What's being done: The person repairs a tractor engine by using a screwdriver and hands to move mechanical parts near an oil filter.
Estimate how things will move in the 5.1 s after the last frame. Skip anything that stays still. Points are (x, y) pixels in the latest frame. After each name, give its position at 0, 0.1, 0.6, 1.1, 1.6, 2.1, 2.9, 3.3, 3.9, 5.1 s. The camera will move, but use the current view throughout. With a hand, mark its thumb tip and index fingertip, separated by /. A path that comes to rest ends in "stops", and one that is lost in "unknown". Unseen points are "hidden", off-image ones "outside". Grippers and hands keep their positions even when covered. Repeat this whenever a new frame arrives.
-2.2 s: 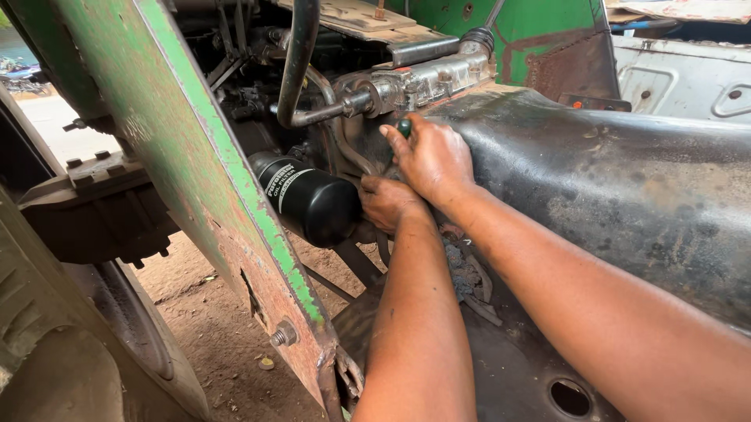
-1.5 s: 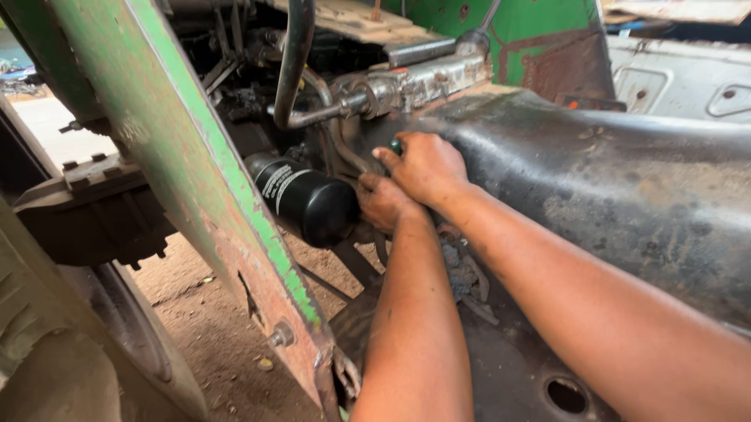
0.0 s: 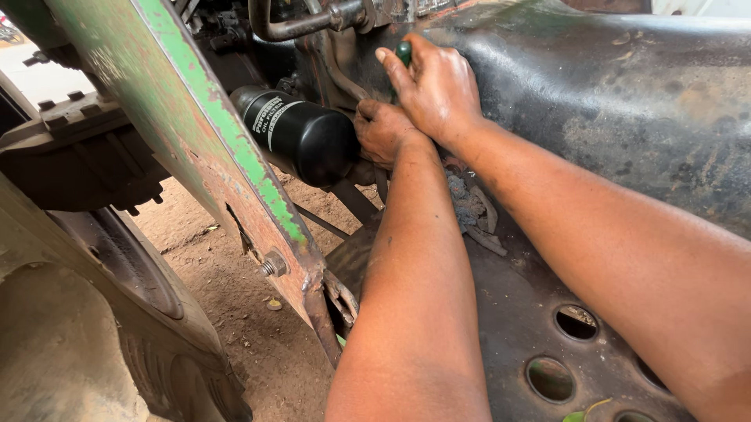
green-handled screwdriver: (399, 66) (402, 60) (402, 61) (400, 63) (395, 68) (394, 71) (397, 66) (395, 67) (396, 75) (405, 80)
left hand: (359, 100)/(374, 106) (360, 100)/(373, 105) (360, 102)/(373, 106) (361, 100)/(373, 105) (363, 101)/(376, 104) (364, 101)/(373, 105) (365, 100)/(374, 104) (367, 102)/(379, 103) (370, 101)/(366, 106) (379, 96)/(364, 107)
right hand: (379, 57)/(400, 70) (382, 51)/(401, 61) (382, 51)/(402, 58) (382, 54)/(402, 64) (379, 55)/(395, 61) (379, 55)/(398, 64) (380, 59)/(400, 69) (378, 61)/(401, 64) (385, 42)/(400, 64) (384, 81)/(400, 78)

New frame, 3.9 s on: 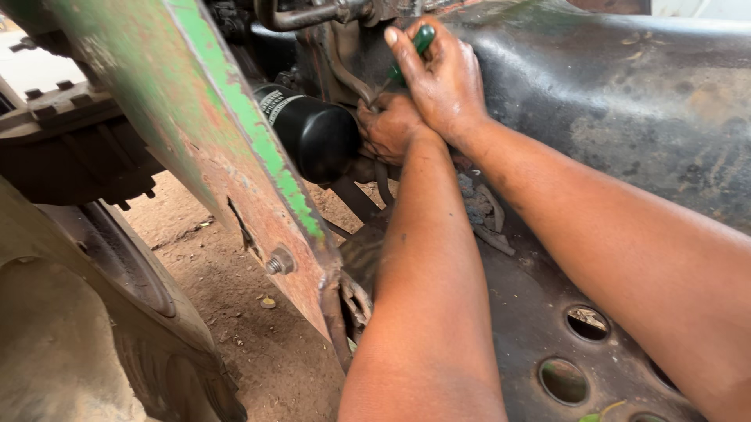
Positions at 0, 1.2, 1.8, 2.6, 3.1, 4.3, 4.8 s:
green-handled screwdriver: (400, 69) (409, 75) (417, 76) (404, 74) (408, 85) outside outside
left hand: (372, 95)/(367, 101) (381, 91)/(365, 103) (381, 100)/(375, 106) (376, 100)/(364, 100) (370, 101)/(369, 103) (492, 45)/(433, 57) (477, 262)/(460, 222)
right hand: (391, 35)/(405, 58) (388, 75)/(404, 73) (396, 62)/(408, 70) (400, 54)/(408, 78) (400, 59)/(410, 81) outside outside

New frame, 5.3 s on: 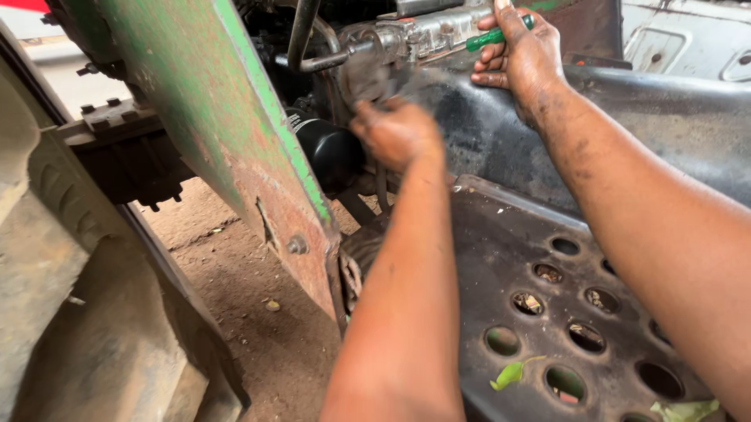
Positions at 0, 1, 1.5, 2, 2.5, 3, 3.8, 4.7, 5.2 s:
green-handled screwdriver: (475, 42) (487, 58) (483, 49) (480, 41) (487, 44) (477, 46) stops
dirty grey rag: (373, 77) (372, 108) (370, 105) (359, 105) (332, 119) (352, 128) (371, 122) (384, 96) (390, 111)
left hand: (386, 96)/(353, 98) (413, 101)/(399, 105) (412, 104)/(401, 101) (394, 102)/(380, 98) (358, 119)/(350, 120) (383, 124)/(374, 136) (403, 119)/(402, 139) (408, 109)/(409, 111) (418, 121)/(398, 116)
right hand: (499, 6)/(486, 30) (471, 49)/(479, 44) (464, 44)/(471, 40) (458, 37)/(466, 39) (465, 36)/(471, 38) (458, 38)/(465, 39) stops

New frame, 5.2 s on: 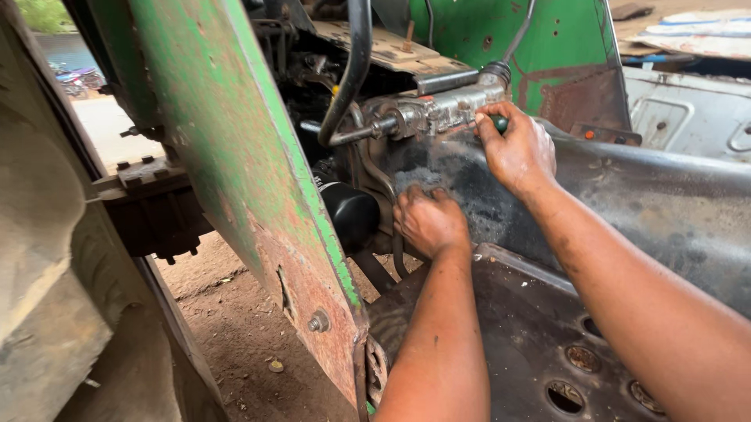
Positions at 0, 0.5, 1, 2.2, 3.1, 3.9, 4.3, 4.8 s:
green-handled screwdriver: (496, 123) hidden hidden (496, 142) (447, 131) (467, 176) (503, 174) (432, 151)
dirty grey rag: (415, 185) (428, 167) (427, 180) (438, 164) (436, 115) (497, 102) (592, 73) (478, 149)
left hand: (437, 187)/(416, 181) (430, 172)/(413, 168) (444, 192)/(428, 186) (387, 157)/(413, 162) (416, 129)/(441, 107) (449, 138)/(448, 133) (524, 162)/(495, 157) (449, 119)/(448, 112)
right hand: (479, 117)/(483, 116) (470, 132)/(476, 134) (466, 134)/(476, 140) (468, 125)/(459, 140) (477, 94)/(466, 108) (510, 84)/(515, 87) (627, 18)/(627, 25) (476, 98)/(477, 104)

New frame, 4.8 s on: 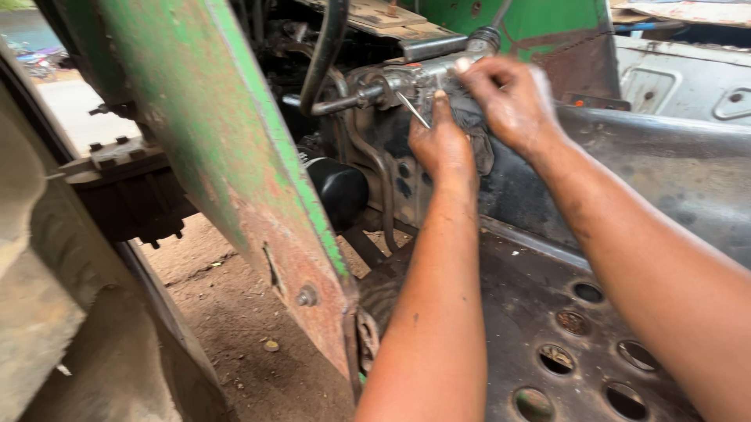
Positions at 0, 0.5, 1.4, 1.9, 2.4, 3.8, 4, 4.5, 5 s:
green-handled screwdriver: (425, 123) (439, 119) (416, 126) (445, 145) (470, 161) (460, 163) (463, 163) (429, 166) (439, 166)
dirty grey rag: (472, 120) (483, 131) (457, 116) (398, 117) (389, 210) (341, 197) (360, 214) (454, 134) (400, 91)
left hand: (442, 88)/(441, 83) (459, 83)/(465, 85) (409, 97)/(431, 104) (467, 150)/(459, 157) (476, 157)/(472, 168) (467, 155)/(463, 168) (472, 153)/(468, 169) (437, 151)/(441, 161) (476, 161)/(457, 160)
right hand: (469, 65)/(470, 72) (465, 67)/(455, 84) (440, 124)/(437, 97) (390, 98)/(406, 78) (390, 191)/(391, 179) (335, 213)/(351, 197) (364, 208)/(358, 195) (466, 128)/(454, 99) (416, 81)/(403, 60)

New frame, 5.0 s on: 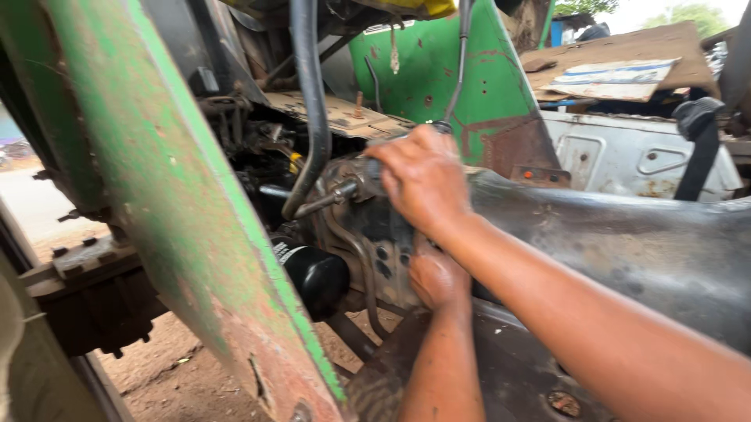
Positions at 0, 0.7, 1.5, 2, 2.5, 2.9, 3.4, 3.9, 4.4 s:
green-handled screwdriver: (413, 238) (426, 237) (424, 236) (425, 229) (433, 237) (429, 224) (430, 216) (431, 236) (432, 230)
dirty grey rag: (373, 182) (322, 228) (320, 222) (334, 212) (326, 224) (321, 221) (315, 217) (335, 212) (361, 275)
left hand: (447, 232)/(429, 230) (432, 226)/(428, 234) (429, 227)/(428, 238) (433, 226)/(429, 235) (434, 227)/(428, 234) (434, 220)/(429, 231) stops
right hand: (387, 173)/(374, 156) (316, 256)/(308, 210) (329, 259)/(329, 245) (352, 234)/(346, 228) (336, 243)/(326, 216) (343, 240)/(343, 234) (337, 216)/(326, 207) (341, 233)/(338, 232) (364, 252)/(358, 240)

